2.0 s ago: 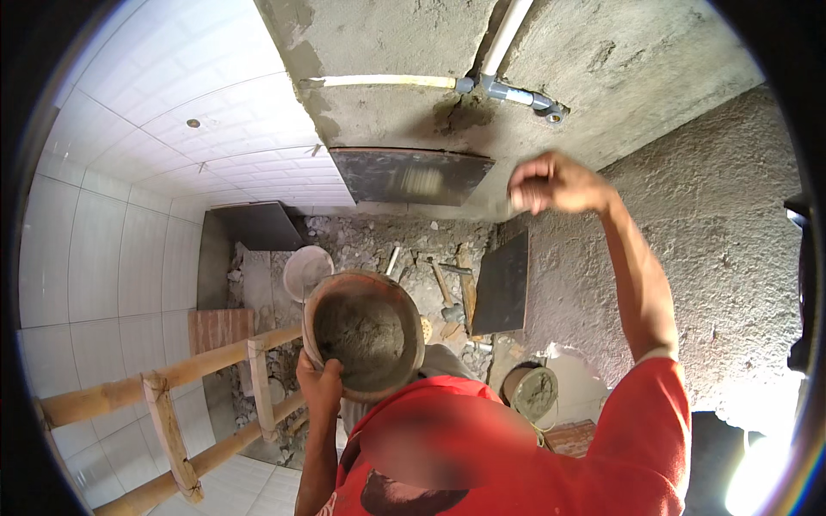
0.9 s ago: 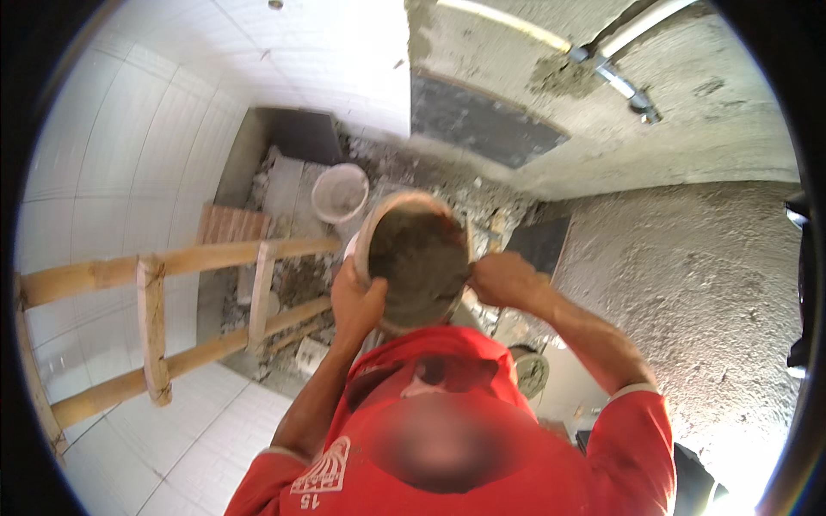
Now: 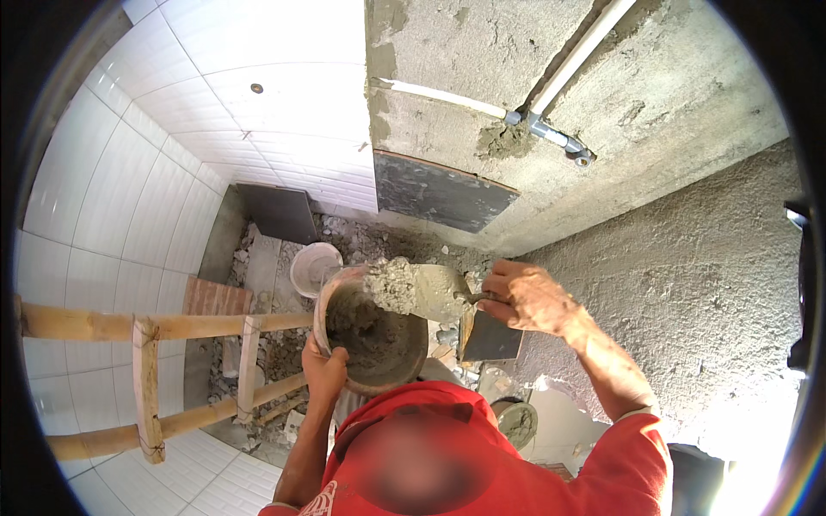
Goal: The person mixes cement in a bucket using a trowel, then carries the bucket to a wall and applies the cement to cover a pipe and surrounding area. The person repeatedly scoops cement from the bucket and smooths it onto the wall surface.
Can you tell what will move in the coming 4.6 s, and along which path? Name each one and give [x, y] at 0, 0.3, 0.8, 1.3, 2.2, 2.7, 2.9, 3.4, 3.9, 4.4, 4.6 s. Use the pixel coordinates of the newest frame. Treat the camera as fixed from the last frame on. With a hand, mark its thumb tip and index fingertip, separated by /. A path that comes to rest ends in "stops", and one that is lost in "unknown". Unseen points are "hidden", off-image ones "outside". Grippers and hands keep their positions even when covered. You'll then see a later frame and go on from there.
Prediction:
pinkish-orange cement bucket: [372, 330] [365, 329] [365, 324] [366, 324] [356, 325] [364, 327] [363, 327] [364, 325] [366, 351] [365, 326] [367, 327]
wooden-handled steel trowel: [441, 294] [450, 258] [516, 139] [526, 136] [507, 112] [473, 135] [478, 132] [507, 169] [474, 296] [506, 194] [546, 146]
right hand: [482, 310]/[490, 297] [521, 256]/[519, 250] [546, 153]/[548, 152] [561, 162]/[566, 159] [545, 140]/[545, 140] [501, 148]/[508, 142] [510, 146]/[516, 141] [547, 186]/[556, 182] [546, 294]/[549, 275] [553, 212]/[552, 213] [580, 163]/[578, 163]

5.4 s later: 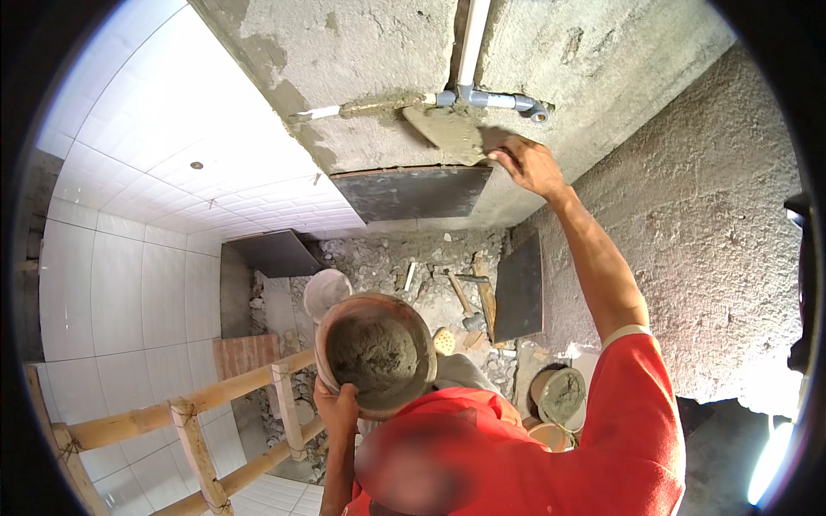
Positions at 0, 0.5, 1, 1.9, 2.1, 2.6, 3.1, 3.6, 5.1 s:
pinkish-orange cement bucket: [376, 353] [377, 353] [378, 357] [353, 327] [329, 305] [298, 276] [304, 289] [297, 285] [345, 304]
wooden-handled steel trowel: [465, 142] [520, 149] [444, 292] [434, 200] [411, 157] [379, 136] [414, 185] [385, 157] [385, 300]
left hand: [349, 386]/[338, 365] [351, 385]/[342, 365] [350, 383]/[340, 364] [321, 352]/[313, 332] [295, 328]/[291, 307] [268, 291]/[273, 274] [273, 299]/[278, 278] [266, 298]/[271, 278] [311, 310]/[317, 291]
right hand: [492, 154]/[505, 148] [547, 170]/[559, 168] [503, 264]/[504, 252] [432, 208]/[419, 219] [404, 168]/[387, 178] [360, 142]/[345, 158] [385, 198]/[382, 204] [379, 173]/[354, 178] [399, 333]/[407, 320]

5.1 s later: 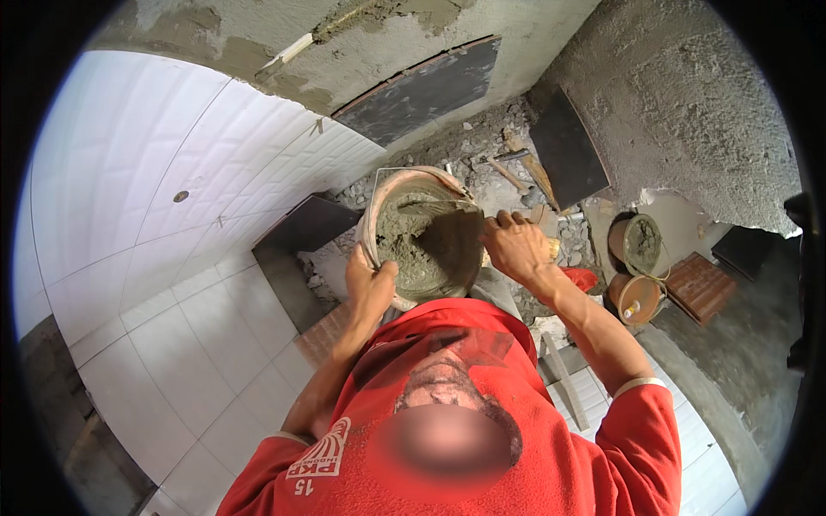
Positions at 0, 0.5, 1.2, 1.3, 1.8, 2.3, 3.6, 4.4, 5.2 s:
pinkish-orange cement bucket: [422, 237] [438, 246] [426, 257] [420, 254] [389, 245] [355, 238] [371, 235] [409, 240] [444, 217]
wooden-handled steel trowel: [458, 213] [476, 254] [470, 260] [467, 241] [731, 155] outside [643, 16] [476, 220] [438, 260]
left hand: [390, 262]/[385, 240] [406, 273]/[399, 253] [394, 287]/[387, 264] [388, 284]/[381, 266] [355, 271]/[349, 249] [326, 263]/[324, 243] [339, 256]/[336, 239] [369, 243]/[363, 227] [394, 205]/[382, 200]
right hand: [489, 241]/[490, 224] [500, 269]/[509, 264] [507, 287]/[501, 286] [508, 282]/[495, 276] [603, 147]/[651, 122] [330, 62]/[341, 25] [467, 41]/outside [506, 263]/[512, 251] [452, 278]/[464, 274]

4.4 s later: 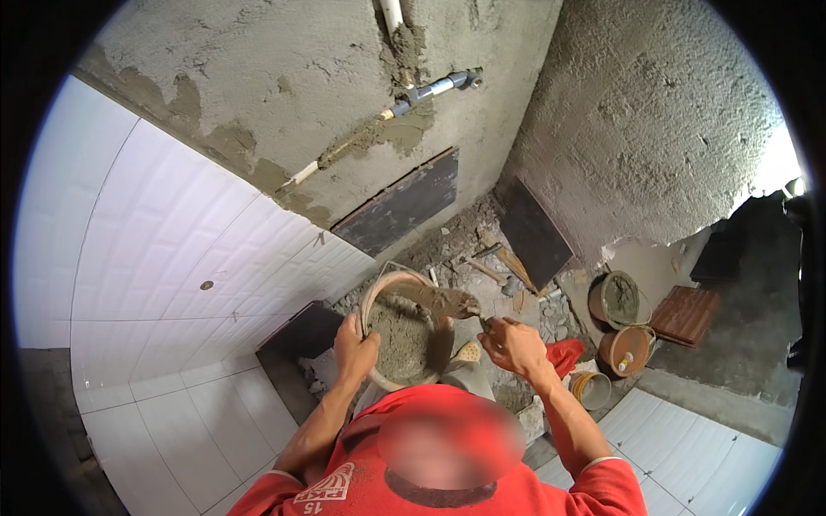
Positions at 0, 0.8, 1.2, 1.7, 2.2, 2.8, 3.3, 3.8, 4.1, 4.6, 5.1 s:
pinkish-orange cement bucket: [407, 330] [433, 302] [415, 301] [395, 301] [355, 304] [354, 304] [347, 298] [362, 317] [363, 317] [362, 318] [354, 321]
wooden-handled steel trowel: [460, 306] [432, 341] [443, 317] [513, 203] [540, 99] [422, 93] [386, 16] outside [733, 168] [447, 98] [381, 122]
left hand: [373, 335]/[367, 322] [394, 296]/[385, 292] [377, 297]/[371, 291] [357, 305]/[351, 300] [326, 329]/[320, 317] [326, 330]/[320, 321] [325, 332]/[319, 319] [328, 329]/[323, 316] [329, 326]/[326, 316] [331, 326]/[327, 316] [329, 330]/[324, 322]
right hand: [489, 336]/[493, 326] [445, 352]/[455, 350] [470, 347]/[477, 355] [496, 327]/[490, 261] [426, 123]/[468, 102] [404, 109]/[396, 108] [364, 45]/[349, 43] [561, 42]/outside [556, 57]/[656, 88] [403, 144]/[414, 131] [358, 135]/[346, 137]

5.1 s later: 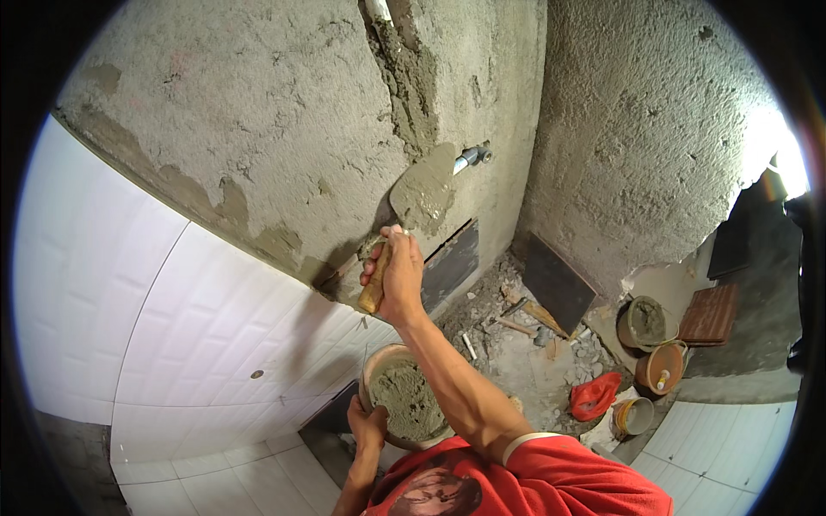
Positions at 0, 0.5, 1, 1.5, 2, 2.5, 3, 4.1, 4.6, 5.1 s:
pinkish-orange cement bucket: [405, 396] [403, 398] [408, 398] [410, 385] [435, 363] [453, 361] [428, 363] [385, 368] [419, 365] [441, 355]
wooden-handled steel trowel: [413, 213] [377, 202] [628, 305] [484, 252] [474, 350] [465, 403] [483, 332] [463, 160] [453, 339] [469, 375]
left hand: [381, 407]/[376, 400] [377, 407]/[372, 398] [378, 410]/[372, 396] [379, 397]/[374, 380] [402, 365]/[397, 355] [420, 359]/[415, 353] [395, 370]/[388, 354] [368, 394]/[359, 381] [381, 367]/[373, 362] [405, 352]/[395, 351]
right hand: [395, 228]/[382, 229] [369, 248]/[352, 242] [525, 279]/[565, 266] [460, 305]/[468, 284] [496, 373]/[508, 369] [482, 409]/[491, 410] [527, 376]/[505, 369] [437, 229]/[437, 207] [496, 366]/[501, 354] [497, 402]/[504, 392]

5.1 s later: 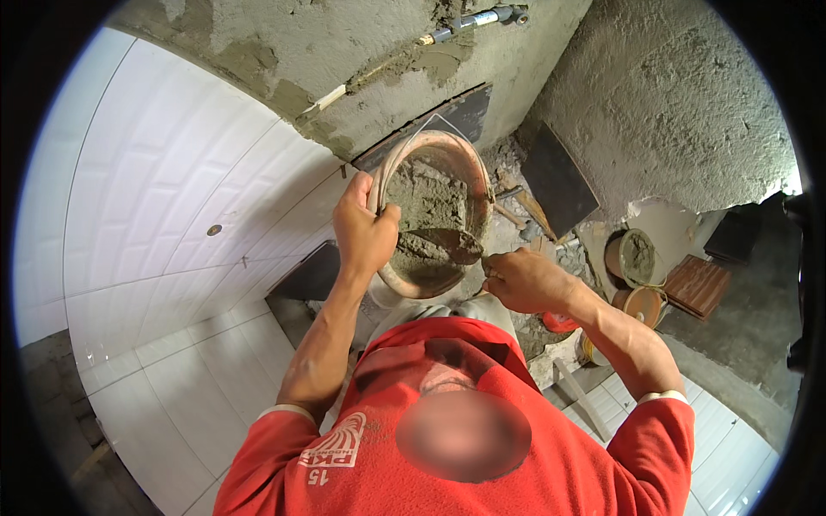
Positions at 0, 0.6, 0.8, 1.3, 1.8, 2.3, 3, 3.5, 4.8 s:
pinkish-orange cement bucket: [431, 215] [411, 219] [396, 218] [370, 244] [358, 242] [394, 225] [420, 218] [424, 216] [407, 214]
wooden-handled steel trowel: [458, 248] [452, 263] [485, 174] hidden outside [448, 216] [447, 245] [455, 238] [445, 250]
left hand: [388, 206]/[377, 203] [360, 214]/[354, 198] [354, 225]/[346, 206] [342, 244]/[332, 236] [333, 252]/[326, 245] [349, 223]/[343, 217] [369, 212]/[360, 206] [374, 211]/[362, 205] [361, 209]/[355, 192]
right hand: [486, 285]/[494, 276] [511, 283]/[496, 292] [539, 258]/[501, 231] unknown

